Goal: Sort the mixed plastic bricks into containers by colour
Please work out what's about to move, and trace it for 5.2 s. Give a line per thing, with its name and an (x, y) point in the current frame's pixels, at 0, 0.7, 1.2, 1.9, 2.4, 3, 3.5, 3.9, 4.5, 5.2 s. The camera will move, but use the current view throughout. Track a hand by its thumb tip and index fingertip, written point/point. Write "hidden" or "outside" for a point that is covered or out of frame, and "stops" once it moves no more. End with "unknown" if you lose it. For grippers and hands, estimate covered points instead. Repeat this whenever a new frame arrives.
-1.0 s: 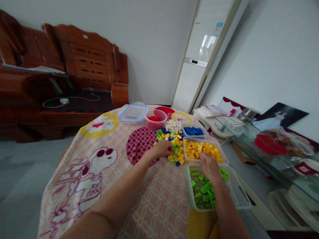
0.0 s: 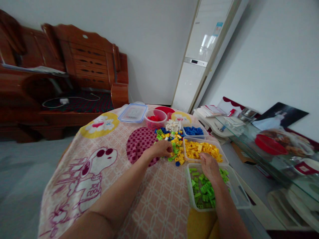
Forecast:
small yellow brick: hidden (173, 151) (185, 141) hidden hidden hidden hidden hidden hidden hidden
left hand: (169, 156)/(171, 155) (171, 153)/(172, 152) (182, 150)/(186, 145) (170, 155)/(171, 155) (180, 151)/(182, 150) (178, 152)/(182, 150) (172, 148)/(174, 149) (176, 155)/(180, 153) (182, 152)/(183, 147) (182, 154)/(189, 150)

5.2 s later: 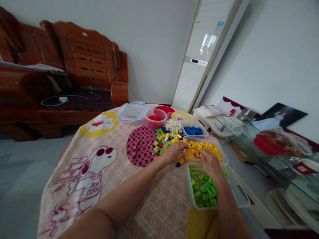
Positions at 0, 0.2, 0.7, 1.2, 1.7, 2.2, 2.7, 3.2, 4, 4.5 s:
small yellow brick: hidden hidden hidden hidden hidden (180, 156) (181, 142) hidden hidden hidden
left hand: (182, 153)/(189, 150) (183, 155)/(191, 145) (182, 155)/(191, 141) (181, 154)/(192, 142) (179, 152)/(180, 152) (180, 161)/(182, 157) (180, 148)/(181, 148) (180, 148)/(179, 150) (186, 147)/(186, 146) (183, 148)/(184, 146)
right hand: (201, 155)/(196, 153) (193, 154)/(187, 152) (193, 153)/(190, 153) (198, 154)/(195, 155) (199, 155)/(197, 158) (199, 155)/(197, 159) (199, 155)/(196, 159) (199, 155)/(196, 157) (196, 153)/(194, 150) (200, 155)/(197, 153)

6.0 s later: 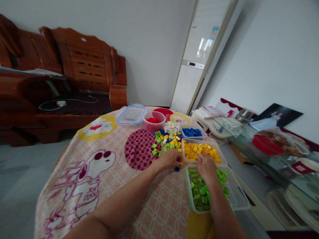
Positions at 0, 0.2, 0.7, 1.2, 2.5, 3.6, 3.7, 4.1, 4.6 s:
round yellow brick: (174, 165) (174, 165) (174, 165) (174, 165) (187, 152) hidden hidden hidden hidden
yellow square brick: (180, 163) (181, 163) (186, 151) hidden hidden hidden hidden hidden hidden
left hand: (181, 166)/(179, 165) (180, 168)/(180, 166) (185, 155)/(185, 151) (177, 157)/(181, 155) (187, 158)/(190, 152) (174, 153)/(174, 152) (173, 153)/(172, 154) (169, 145)/(172, 145) (172, 151)/(171, 151)

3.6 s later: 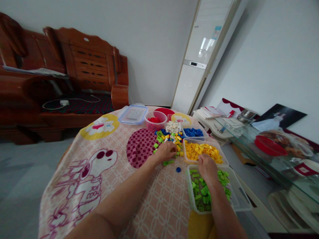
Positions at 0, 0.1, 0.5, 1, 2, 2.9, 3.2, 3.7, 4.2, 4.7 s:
small yellow brick: hidden hidden hidden (173, 147) (185, 142) hidden hidden hidden hidden hidden
left hand: (175, 153)/(175, 152) (174, 152)/(173, 153) (171, 145)/(173, 145) (173, 151)/(172, 151) (181, 148)/(184, 145) (170, 149)/(172, 150) (171, 149)/(173, 148) (184, 155)/(189, 153) (178, 149)/(183, 148) (174, 151)/(175, 151)

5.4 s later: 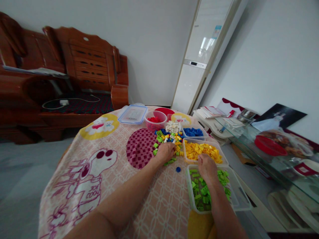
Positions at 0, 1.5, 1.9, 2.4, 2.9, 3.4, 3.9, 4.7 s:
small yellow brick: (176, 148) (176, 147) (180, 145) (186, 149) hidden hidden hidden hidden
left hand: (172, 150)/(174, 151) (174, 150)/(176, 150) (178, 150)/(181, 150) (181, 152)/(186, 152) (174, 152)/(176, 152) (175, 151)/(176, 151) (183, 154)/(188, 153) (175, 153)/(179, 154)

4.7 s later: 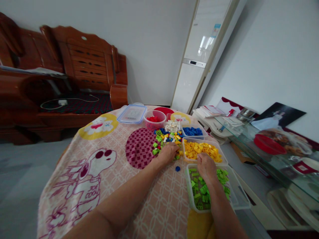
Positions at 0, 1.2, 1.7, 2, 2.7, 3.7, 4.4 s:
small yellow brick: hidden hidden (181, 154) (181, 154) (181, 155) (188, 150) hidden
left hand: (175, 152)/(179, 153) (181, 152)/(186, 149) (178, 149)/(183, 147) (180, 155)/(182, 154) (179, 156)/(181, 155) (183, 153)/(190, 150) (180, 150)/(186, 146)

